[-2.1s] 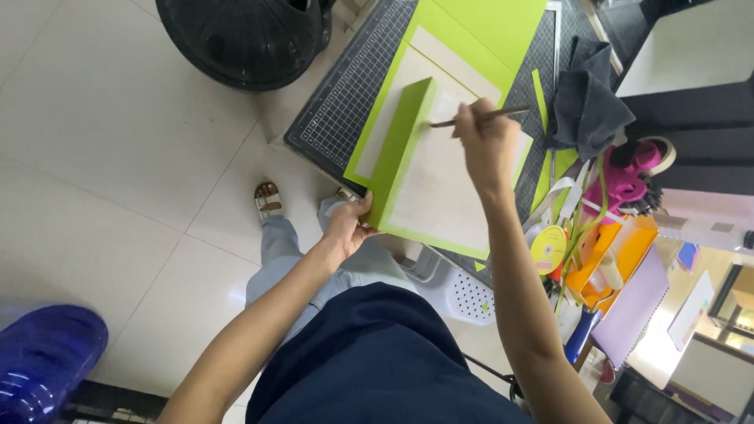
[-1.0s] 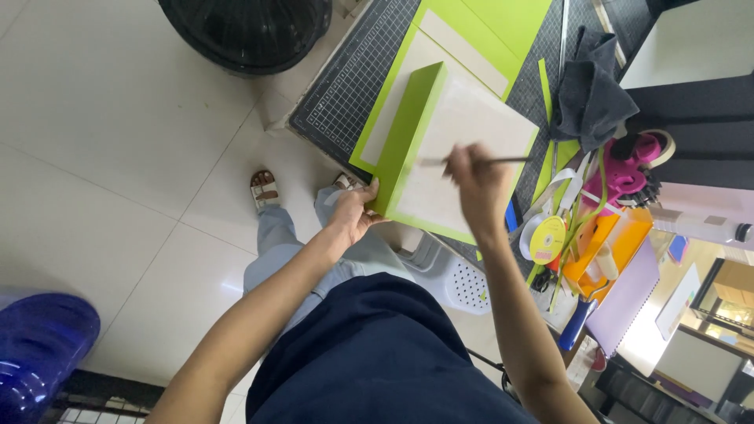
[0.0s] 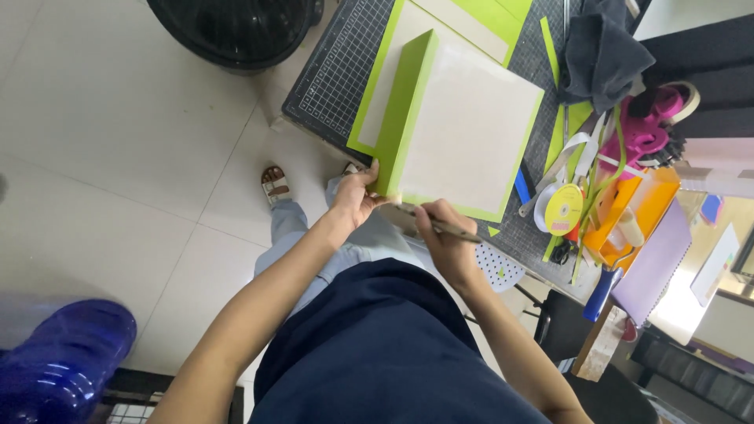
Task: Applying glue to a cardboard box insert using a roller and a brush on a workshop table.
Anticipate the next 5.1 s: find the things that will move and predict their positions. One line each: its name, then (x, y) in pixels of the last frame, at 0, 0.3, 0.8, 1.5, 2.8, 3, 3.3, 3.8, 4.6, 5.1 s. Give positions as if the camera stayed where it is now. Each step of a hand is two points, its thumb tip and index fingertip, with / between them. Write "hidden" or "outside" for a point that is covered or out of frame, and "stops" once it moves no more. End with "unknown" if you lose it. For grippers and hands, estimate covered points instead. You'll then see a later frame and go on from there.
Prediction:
green-edged cardboard box insert: (462, 124) (462, 127) (460, 128) (458, 131) (425, 119) (401, 122) (396, 127) (417, 126) (418, 123) (422, 119)
wooden-handled glue brush: (436, 221) (437, 226) (476, 207) (500, 216) (628, 249) (616, 249) (674, 237) (590, 99) (565, 149) (545, 183)
left hand: (378, 159)/(384, 167) (375, 159)/(381, 168) (374, 158)/(382, 167) (371, 157)/(378, 165) (402, 186)/(402, 175) (376, 178)/(378, 163) (332, 185)/(332, 172) (337, 173)/(338, 161) (344, 172)/(348, 162) (347, 169)/(352, 160)
right hand: (418, 208)/(420, 210) (423, 211)/(421, 215) (459, 200)/(459, 204) (484, 203)/(482, 209) (623, 241)/(620, 248) (613, 245)/(613, 249) (678, 231)/(668, 231) (563, 93)/(562, 94) (545, 137)/(543, 140) (525, 171)/(525, 174)

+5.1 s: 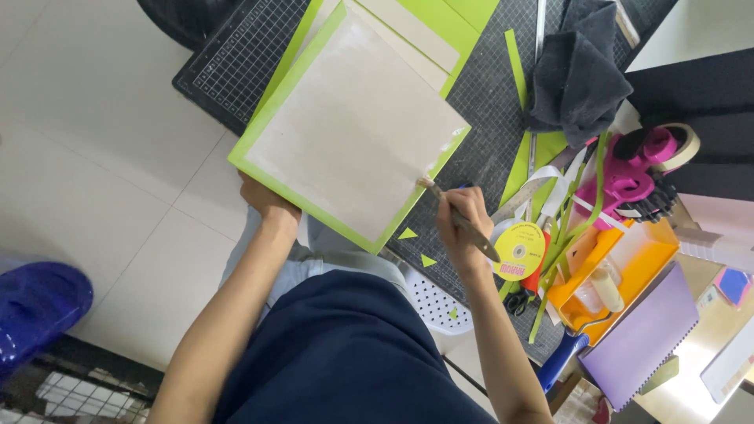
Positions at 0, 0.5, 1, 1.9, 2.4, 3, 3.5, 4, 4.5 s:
wooden-handled glue brush: (458, 218) (448, 251) (482, 228) (502, 149) (525, 151) (475, 186) (448, 225) (458, 261) (408, 253)
left hand: (255, 169)/(264, 161) (257, 164)/(269, 158) (257, 164)/(269, 159) (345, 226)/(321, 196) (347, 224)/(324, 193) (346, 222)/(317, 190) (344, 223)/(320, 194) (345, 223)/(321, 195) (342, 224)/(323, 199)
right hand: (438, 201)/(436, 204) (423, 234)/(421, 236) (456, 212)/(451, 216) (486, 137)/(480, 141) (489, 136)/(480, 146) (452, 170)/(451, 176) (430, 209)/(429, 217) (412, 243)/(412, 251) (385, 243)/(384, 242)

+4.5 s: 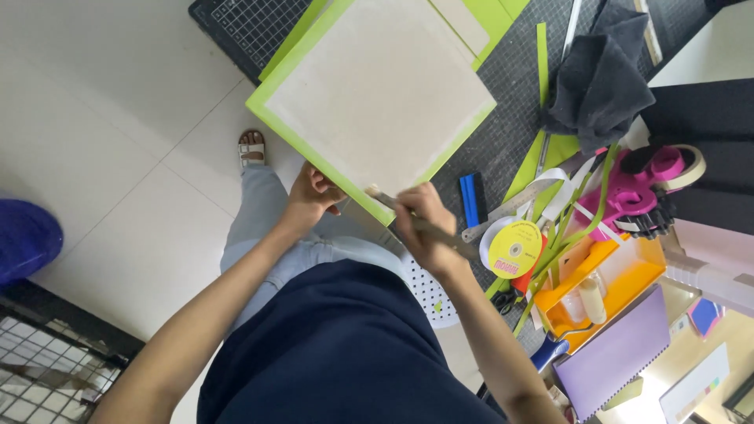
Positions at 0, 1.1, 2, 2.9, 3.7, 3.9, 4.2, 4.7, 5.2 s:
green-edged cardboard box insert: (376, 97) (373, 105) (372, 96) (343, 91) (317, 82) (340, 97) (363, 115) (369, 145) (377, 143)
wooden-handled glue brush: (421, 223) (434, 249) (461, 222) (659, 253) (577, 320) (618, 339) (583, 242) (472, 119) (459, 80)
left hand: (349, 190)/(332, 163) (353, 190)/(335, 167) (350, 190)/(334, 164) (337, 198)/(331, 180) (303, 198)/(313, 173) (314, 205)/(322, 175) (246, 118)/(276, 118) (277, 136)/(286, 151) (275, 153)/(284, 147)
right hand: (398, 209)/(396, 208) (407, 236)/(407, 235) (449, 201)/(447, 203) (649, 232)/(652, 241) (572, 311)/(568, 317) (619, 324)/(612, 327) (585, 217)/(578, 213) (474, 99)/(474, 100) (461, 58)/(458, 60)

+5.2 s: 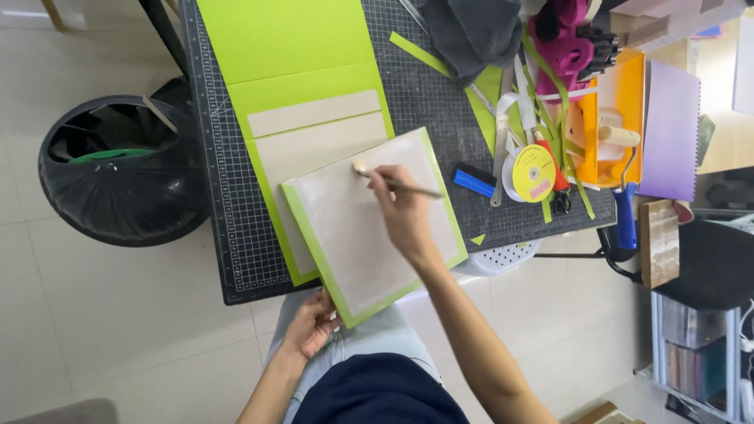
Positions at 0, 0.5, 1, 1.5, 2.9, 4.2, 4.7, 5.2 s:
green-edged cardboard box insert: (375, 225) (373, 227) (372, 223) (378, 222) (363, 218) (360, 211) stops
wooden-handled glue brush: (397, 184) (429, 173) (335, 204) (460, 152) (451, 217) (460, 258) (479, 272) (495, 288)
left hand: (334, 306)/(334, 296) (333, 296)/(337, 293) (334, 299)/(337, 292) (335, 296)/(340, 289) (330, 309)/(327, 295) (323, 287)/(332, 284) stops
right hand: (384, 172)/(382, 172) (401, 159)/(396, 162) (318, 195)/(314, 187) (439, 143)/(436, 148) (439, 200)/(435, 204) (448, 241)/(444, 242) (474, 257)/(466, 258) (471, 269)/(462, 272)

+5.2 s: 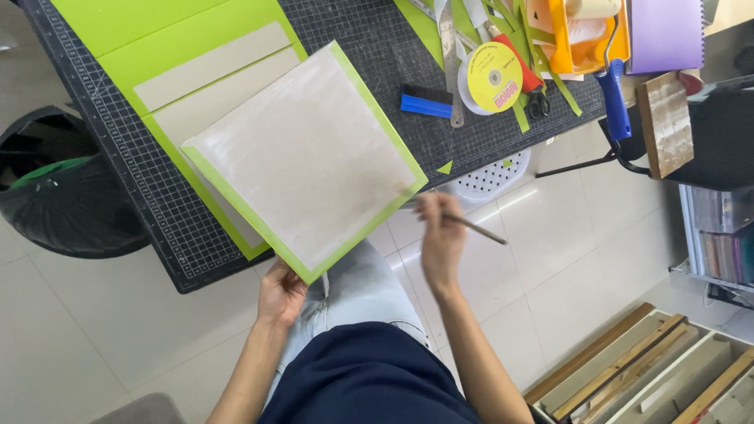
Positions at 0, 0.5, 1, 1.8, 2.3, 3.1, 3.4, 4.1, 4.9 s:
wooden-handled glue brush: (454, 217) (454, 219) (421, 236) (204, 172) (220, 168) (350, 209) (380, 46) (391, 66) (465, 183)
right hand: (423, 201)/(414, 207) (433, 203)/(428, 206) (406, 217)/(403, 220) (176, 170)/(182, 171) (191, 171)/(204, 175) (337, 205)/(342, 216) (353, 42)/(356, 49) (365, 67)/(369, 74) (446, 180)/(445, 191)

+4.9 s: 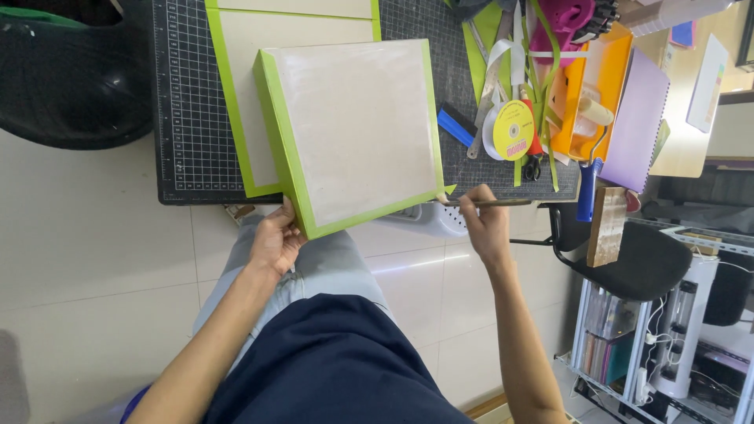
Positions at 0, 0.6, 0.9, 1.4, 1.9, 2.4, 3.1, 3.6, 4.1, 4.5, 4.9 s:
wooden-handled glue brush: (483, 203) (412, 201) (438, 49) (347, 28) (441, 55) (368, 93) (374, 150) (363, 204) (401, 204) (460, 203) (360, 248)
right hand: (467, 195)/(463, 204) (398, 187)/(393, 202) (422, 38)/(419, 54) (314, 25)/(311, 49) (416, 48)/(410, 62) (345, 84)/(343, 95) (354, 142)/(352, 152) (337, 189)/(337, 197) (391, 194)/(387, 205) (445, 190)/(438, 196) (336, 233)/(334, 231)

